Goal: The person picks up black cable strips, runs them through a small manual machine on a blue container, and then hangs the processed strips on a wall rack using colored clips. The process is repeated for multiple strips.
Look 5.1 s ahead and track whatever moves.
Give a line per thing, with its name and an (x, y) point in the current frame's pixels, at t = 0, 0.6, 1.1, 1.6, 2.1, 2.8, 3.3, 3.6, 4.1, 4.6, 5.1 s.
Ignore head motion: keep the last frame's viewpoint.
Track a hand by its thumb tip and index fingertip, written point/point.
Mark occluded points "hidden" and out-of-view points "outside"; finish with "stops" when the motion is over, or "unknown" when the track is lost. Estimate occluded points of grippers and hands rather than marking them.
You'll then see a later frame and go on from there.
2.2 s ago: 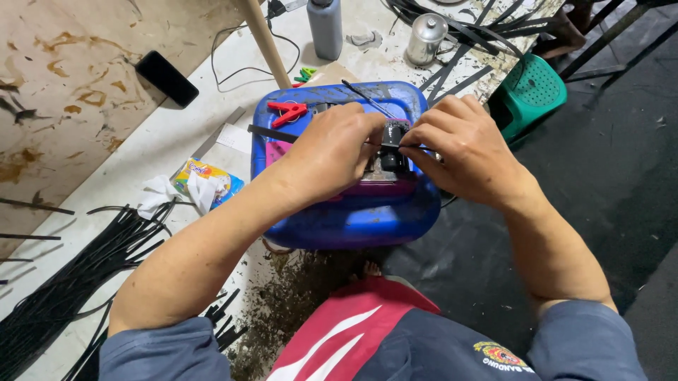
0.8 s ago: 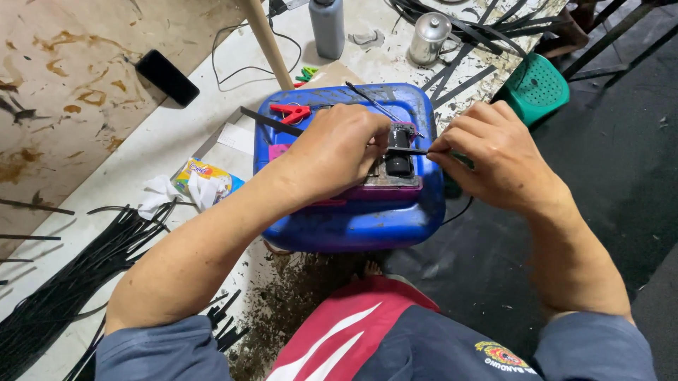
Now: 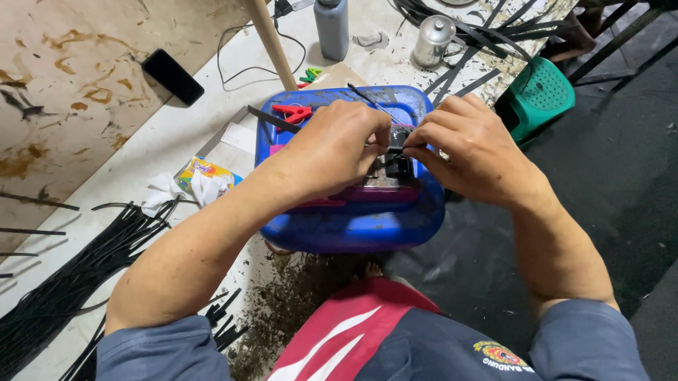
long flat black strip: (396, 150) (393, 145) (397, 145) (395, 144) (401, 149) (392, 149) (390, 150) (388, 155) (402, 155) (409, 156) (410, 157)
right hand: (404, 148)/(416, 147) (402, 143)/(414, 140) (406, 143)/(418, 143) (403, 143)/(415, 141) (409, 149)/(419, 145) (402, 148)/(408, 144) (400, 150)/(407, 148) (397, 153)/(403, 152) (409, 159)/(413, 152) (422, 159)/(430, 154) (424, 159)/(436, 158)

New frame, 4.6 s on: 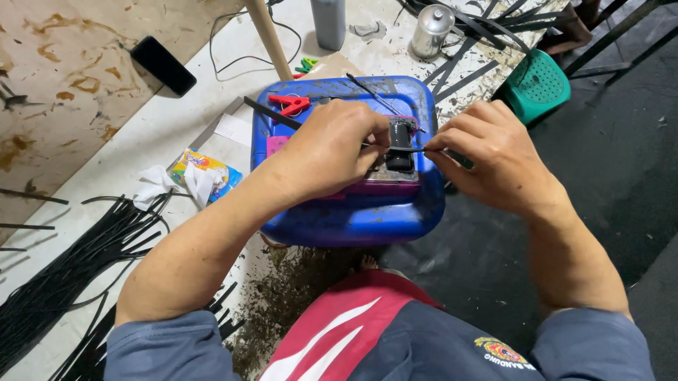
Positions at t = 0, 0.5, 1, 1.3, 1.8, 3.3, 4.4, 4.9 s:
long flat black strip: (408, 149) (409, 150) (407, 150) (401, 150) (405, 150) (415, 148) (411, 148) (423, 148)
right hand: (421, 153)/(430, 148) (424, 152)/(436, 151) (419, 154)/(431, 150) (405, 153)/(413, 147) (414, 155)/(421, 148) (428, 153)/(438, 148) (423, 144)/(430, 147) (441, 142)/(449, 148)

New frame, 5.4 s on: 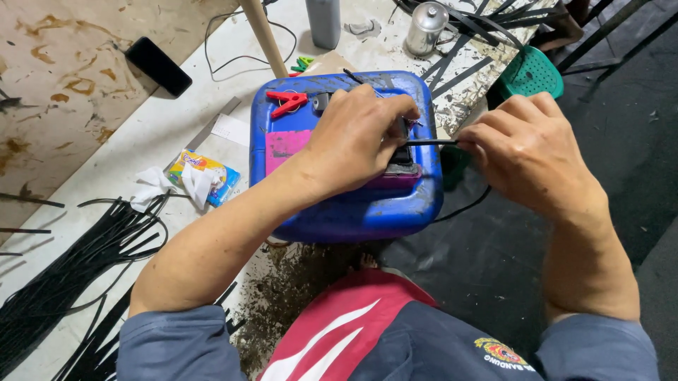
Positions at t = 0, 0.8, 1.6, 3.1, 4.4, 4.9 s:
long flat black strip: (441, 142) (462, 139) (474, 149) (415, 350) outside outside
left hand: (395, 138)/(413, 120) (413, 133)/(428, 116) (426, 133)/(433, 100) (391, 352)/(399, 364) outside outside
right hand: (468, 137)/(468, 142) (487, 136)/(491, 135) (495, 151)/(503, 148) (410, 344)/(424, 331) outside outside

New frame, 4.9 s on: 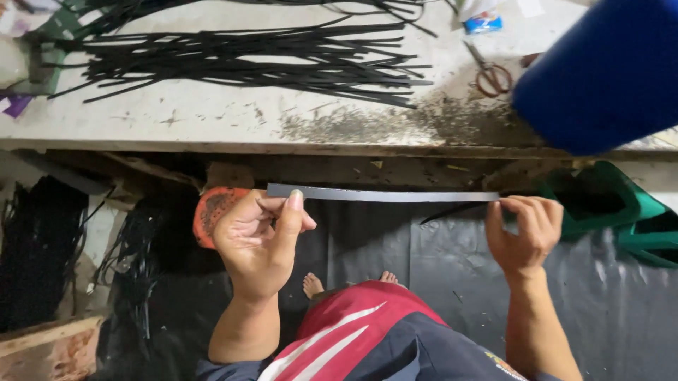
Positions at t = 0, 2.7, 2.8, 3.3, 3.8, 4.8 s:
long flat black strip: (440, 197) hidden outside hidden hidden hidden

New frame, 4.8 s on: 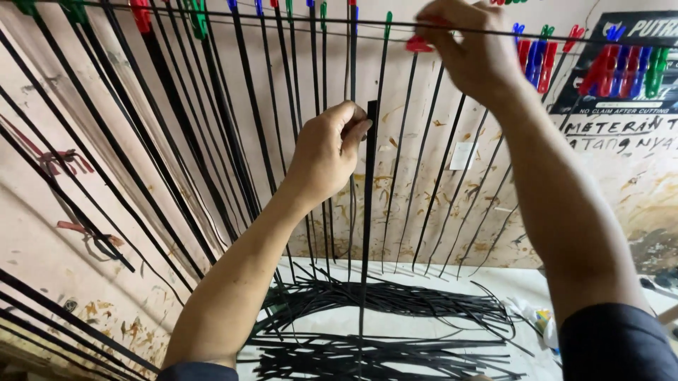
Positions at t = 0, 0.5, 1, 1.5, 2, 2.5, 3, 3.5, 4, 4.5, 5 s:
long flat black strip: (367, 228) (367, 224) (347, 217) (341, 209) (344, 198) (336, 198) (336, 199) (338, 198) (304, 209) (292, 210) (294, 211)
red plastic clip: (422, 42) (361, 21) (344, 27) (335, 33) (331, 32) (332, 34) (333, 35) (324, 32) (293, 29) (276, 29) (276, 27)
left hand: (369, 129)/(369, 128) (358, 116)/(358, 121) (345, 111)/(344, 119) (333, 99)/(333, 112) (326, 83)/(328, 97) (324, 75)/(331, 84) (324, 74)/(331, 79) (319, 91)/(317, 74) (300, 138)/(300, 118) (289, 148)/(288, 130) (290, 152)/(289, 132)
right hand: (416, 26)/(417, 23) (359, 40)/outside (339, 23)/outside (323, 8)/(323, 3) (320, 5)/outside (320, 10)/(321, 1) (322, 9)/(322, 2) (316, 3)/(313, 2) outside/(286, 5) (262, 1)/(272, 11) outside/(268, 8)

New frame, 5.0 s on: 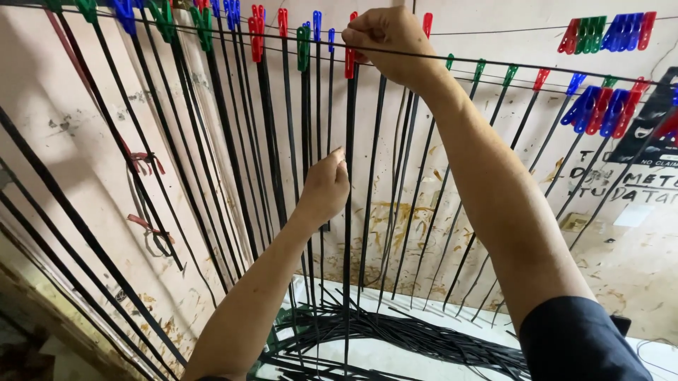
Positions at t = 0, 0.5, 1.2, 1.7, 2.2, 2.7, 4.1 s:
left hand: (343, 165)/(343, 148) (344, 169)/(340, 149) (391, 305)/(393, 276) outside/(413, 380) outside outside outside
right hand: (344, 35)/(345, 42) (351, 46)/(360, 40) (401, 233)/(406, 205) (428, 367)/(424, 350) outside outside outside

